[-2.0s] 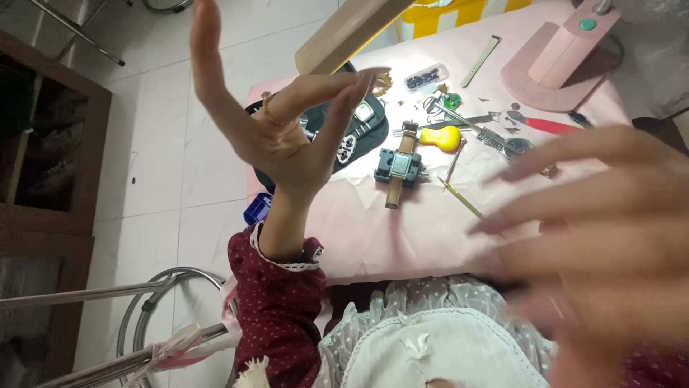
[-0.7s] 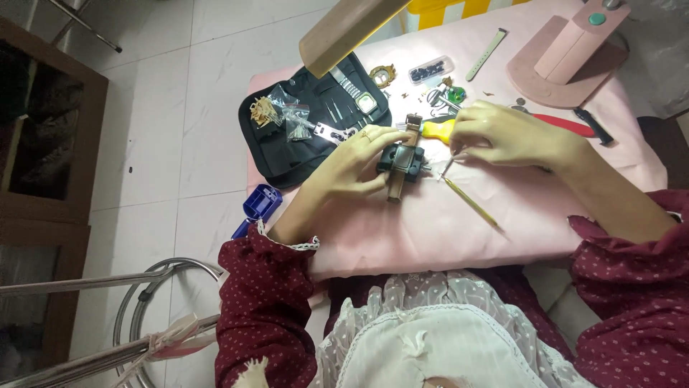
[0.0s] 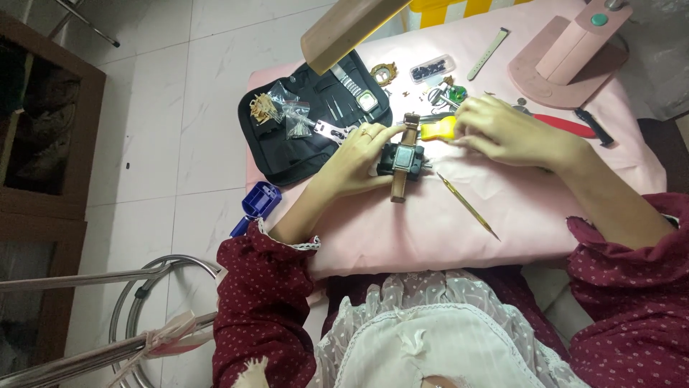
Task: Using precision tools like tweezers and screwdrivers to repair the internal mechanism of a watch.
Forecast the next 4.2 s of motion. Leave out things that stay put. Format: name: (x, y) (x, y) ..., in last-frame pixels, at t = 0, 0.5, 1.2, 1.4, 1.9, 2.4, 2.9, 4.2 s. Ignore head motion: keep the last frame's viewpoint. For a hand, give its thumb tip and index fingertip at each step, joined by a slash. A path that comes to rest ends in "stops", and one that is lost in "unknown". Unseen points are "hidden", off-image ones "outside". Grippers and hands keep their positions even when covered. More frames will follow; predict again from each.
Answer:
thin precision screwdriver: (445, 154) (441, 149) (437, 141) (433, 140) (433, 135) (432, 135) stops
left hand: (398, 179)/(405, 128) (374, 176)/(391, 115) (417, 121)/(427, 105) (417, 125)/(426, 109) (431, 145)/(434, 135) (429, 148)/(431, 150) (427, 141)/(434, 143) (433, 142)/(439, 143)
right hand: (460, 147)/(463, 140) (447, 128)/(436, 117) (441, 122)/(435, 112) (436, 128)/(438, 112) (429, 122)/(436, 111) (428, 119)/(433, 109) (424, 114)/(429, 103) (421, 115)/(427, 103)

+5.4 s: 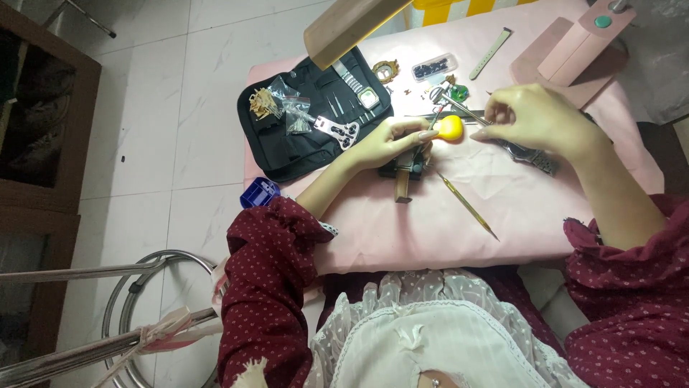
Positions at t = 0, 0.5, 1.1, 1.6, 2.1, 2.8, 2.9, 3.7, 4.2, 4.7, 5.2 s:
small watchmaker's hammer: (465, 111) (474, 95) (487, 81) (492, 78) (475, 103) (479, 97) (482, 90) (495, 76) (495, 76) (498, 75) (483, 88)
right hand: (472, 141)/(493, 128) (496, 95)/(496, 92) (515, 89)/(514, 95) (517, 86)/(521, 91) (502, 107)/(506, 110) (522, 106)/(507, 106) (515, 99)/(510, 96) (522, 87)/(525, 96) (522, 88)/(524, 96) (525, 85)/(529, 87) (525, 102)/(514, 101)

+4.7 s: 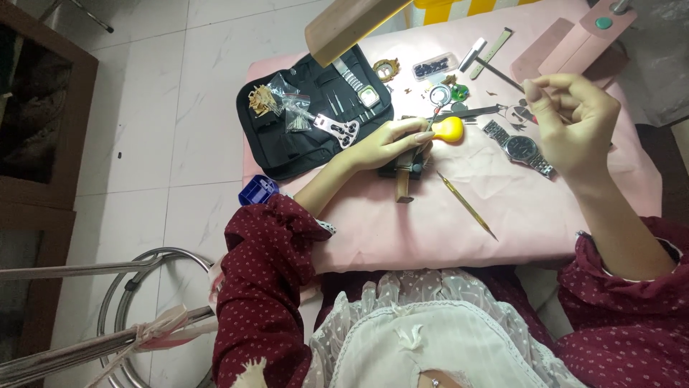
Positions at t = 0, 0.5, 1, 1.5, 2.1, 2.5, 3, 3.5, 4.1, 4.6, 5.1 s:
small watchmaker's hammer: (501, 74) (485, 88) (480, 94) (496, 77) (475, 98) (467, 106) (494, 85) (494, 101) (502, 94) (501, 94) (475, 114)
left hand: (425, 134)/(423, 150) (425, 138)/(423, 148) (424, 133)/(417, 146) (424, 135)/(425, 146) (424, 141)/(422, 144) (417, 149)/(420, 146) stops
right hand: (528, 85)/(531, 88) (527, 103)/(516, 101) (510, 102)/(515, 99) (527, 92)/(526, 94) (501, 107)/(508, 106) (497, 114)/(502, 109) (526, 96)/(530, 97) (524, 121)/(520, 120) (529, 114)/(532, 120) (527, 119)/(527, 120) (503, 125)/(507, 122)

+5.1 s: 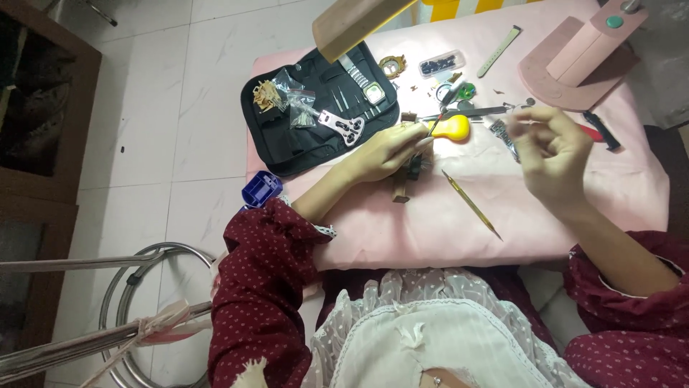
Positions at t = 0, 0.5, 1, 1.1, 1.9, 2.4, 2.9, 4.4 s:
brown-strap watch in dark case holder: (405, 168) (405, 168) (402, 157) (402, 157) (404, 153) (405, 153) stops
thin precision screwdriver: (436, 126) (435, 132) (437, 138) (437, 138) (437, 141) (439, 140) (430, 154) (439, 146)
small watchmaker's hammer: (482, 112) (464, 63) (481, 74) (481, 74) (481, 76) (483, 85) (467, 152) (496, 135)
left hand: (423, 145)/(426, 144) (427, 145)/(432, 145) (408, 167)/(413, 120) (403, 178)/(411, 127) (401, 172)/(409, 133) (408, 180)/(412, 126) (403, 165)/(417, 125) (404, 189)/(399, 140)
right hand: (511, 124)/(514, 120) (436, 118)/(453, 117) (445, 114)/(460, 125) (444, 115)/(460, 126) (445, 115)/(457, 128) (444, 119)/(477, 139) (445, 147)/(473, 167) (467, 138)/(483, 158)

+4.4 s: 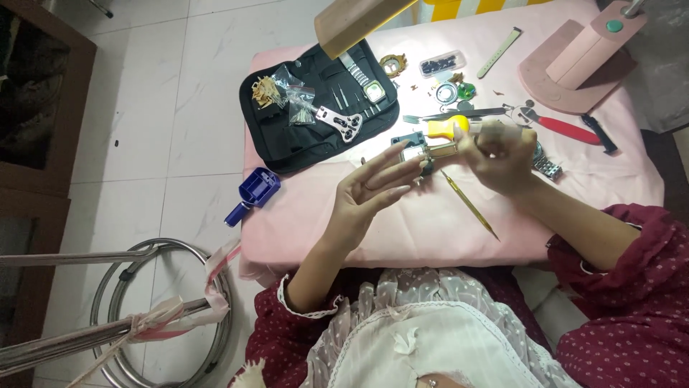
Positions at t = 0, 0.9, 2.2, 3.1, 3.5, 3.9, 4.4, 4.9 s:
small watchmaker's hammer: (497, 138) (504, 70) (493, 74) (490, 76) (462, 100) (456, 121) (439, 142) (439, 142)
left hand: (406, 191)/(402, 142) (400, 186)/(399, 135) (395, 181)/(396, 136) (389, 175)/(401, 168) (377, 153)/(407, 157) (402, 134)/(424, 102) (379, 107)/(404, 80) (407, 147)/(420, 123)
right hand: (468, 141)/(483, 160) (467, 111)/(484, 129) (462, 118)/(480, 134) (456, 118)/(475, 135) (443, 123)/(479, 136) (460, 126)/(474, 124) (461, 111)/(459, 105) (483, 96)/(483, 86)

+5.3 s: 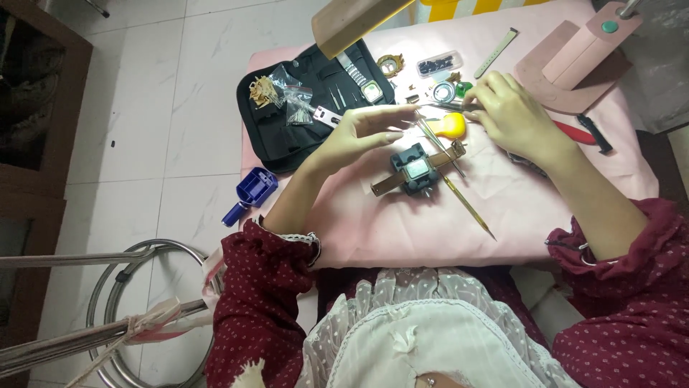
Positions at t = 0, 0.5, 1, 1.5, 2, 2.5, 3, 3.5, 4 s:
metal tweezers: (456, 107) (474, 99) (466, 99) (457, 122) stops
left hand: (398, 138)/(413, 109) (400, 138)/(421, 97) (407, 140)/(419, 101) (415, 152)/(432, 113) stops
right hand: (476, 112)/(469, 103) (489, 99)/(479, 93) (471, 106)/(469, 99) (453, 122)/(455, 117) stops

